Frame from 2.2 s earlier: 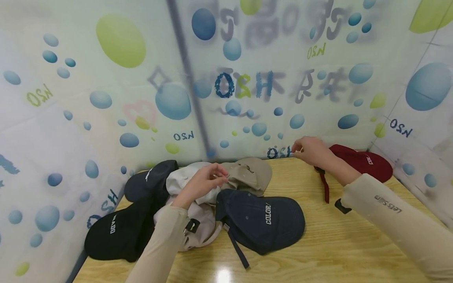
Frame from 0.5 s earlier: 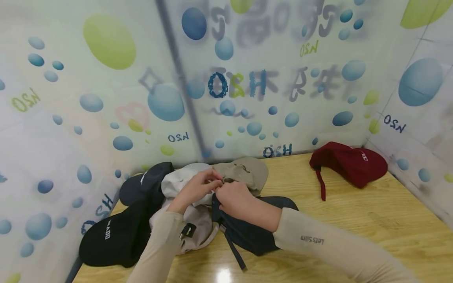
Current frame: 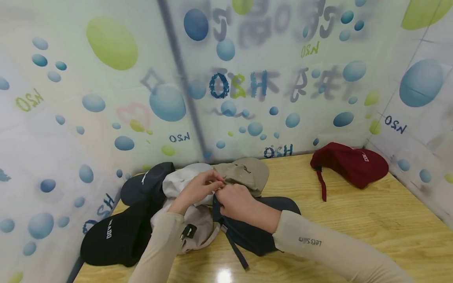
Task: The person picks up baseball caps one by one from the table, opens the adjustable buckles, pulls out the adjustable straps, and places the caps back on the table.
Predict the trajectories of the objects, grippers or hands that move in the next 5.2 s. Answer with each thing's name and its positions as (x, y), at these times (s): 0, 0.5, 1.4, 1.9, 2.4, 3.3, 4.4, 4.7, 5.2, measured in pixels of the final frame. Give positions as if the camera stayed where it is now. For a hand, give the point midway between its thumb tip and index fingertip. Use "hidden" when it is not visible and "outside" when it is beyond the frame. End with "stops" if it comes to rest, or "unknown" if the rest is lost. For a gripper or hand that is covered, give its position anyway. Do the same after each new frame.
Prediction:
navy COLOR baseball cap: (254, 225) (255, 222) (253, 199) (256, 197) (246, 179) (253, 171) stops
left hand: (218, 182) (222, 182) (231, 173) (231, 163) (226, 161) (240, 178) (237, 176) stops
right hand: (219, 205) (226, 199) (247, 162) (239, 188) (240, 201) (243, 179) (242, 178) (241, 180) (242, 176)

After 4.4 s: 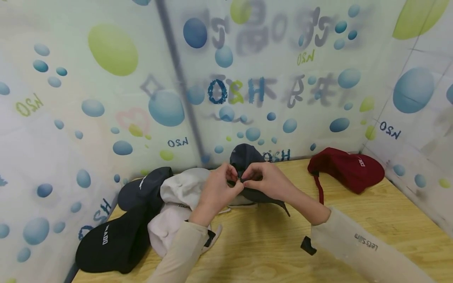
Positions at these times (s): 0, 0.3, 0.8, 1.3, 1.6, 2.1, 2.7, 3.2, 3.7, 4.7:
left hand: (234, 180) (234, 181) (231, 180) (232, 184) (232, 177) (235, 174) (230, 176) (225, 172) (237, 177) (213, 171)
right hand: (240, 182) (239, 184) (239, 180) (239, 181) (241, 180) (240, 179) (239, 182) (241, 181) (241, 179) (251, 178)

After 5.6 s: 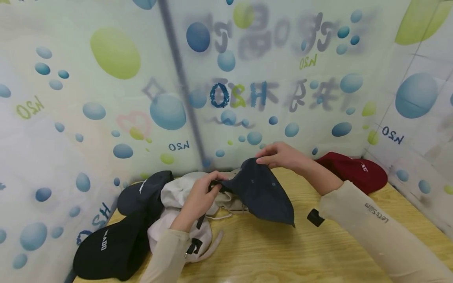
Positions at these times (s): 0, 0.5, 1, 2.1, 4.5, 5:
navy COLOR baseball cap: (262, 190) (266, 189) (271, 178) (324, 166) hidden (360, 204)
left hand: (222, 183) (222, 183) (222, 183) (226, 198) (226, 203) (226, 203)
right hand: (253, 160) (262, 161) (271, 152) (326, 137) unknown

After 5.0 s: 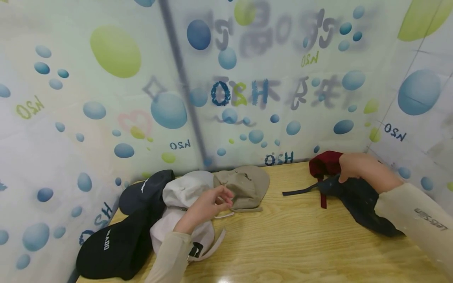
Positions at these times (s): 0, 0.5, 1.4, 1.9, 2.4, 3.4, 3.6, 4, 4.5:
navy COLOR baseball cap: (364, 202) (376, 203) stops
beige baseball cap: (243, 186) (243, 186) (243, 186) (243, 186) (245, 192) (251, 195) stops
left hand: (228, 202) (228, 201) (220, 201) (220, 202) (223, 201) (238, 199) (239, 197) (239, 188) (239, 182)

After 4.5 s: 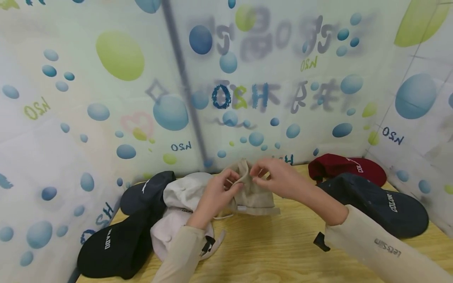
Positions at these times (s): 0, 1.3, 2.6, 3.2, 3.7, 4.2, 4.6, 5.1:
beige baseball cap: (250, 190) (246, 176) (242, 174) (242, 175) (243, 176) (245, 178) stops
left hand: (238, 183) (239, 173) (233, 190) (233, 191) (233, 193) (232, 193) (232, 193) (235, 193)
right hand: (249, 179) (246, 196) (239, 193) (237, 195) (237, 197) (237, 199) (240, 196) (243, 195)

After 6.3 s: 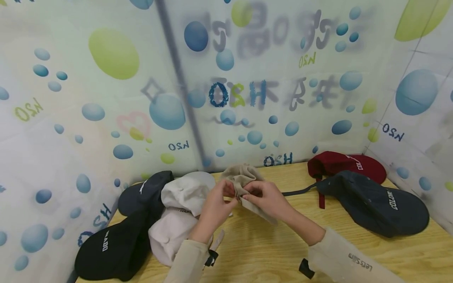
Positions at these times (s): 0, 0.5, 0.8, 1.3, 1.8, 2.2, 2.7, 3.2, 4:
left hand: (232, 194) (224, 192) (222, 192) (230, 191) (233, 192) (233, 192) (233, 191) (231, 192) (220, 190)

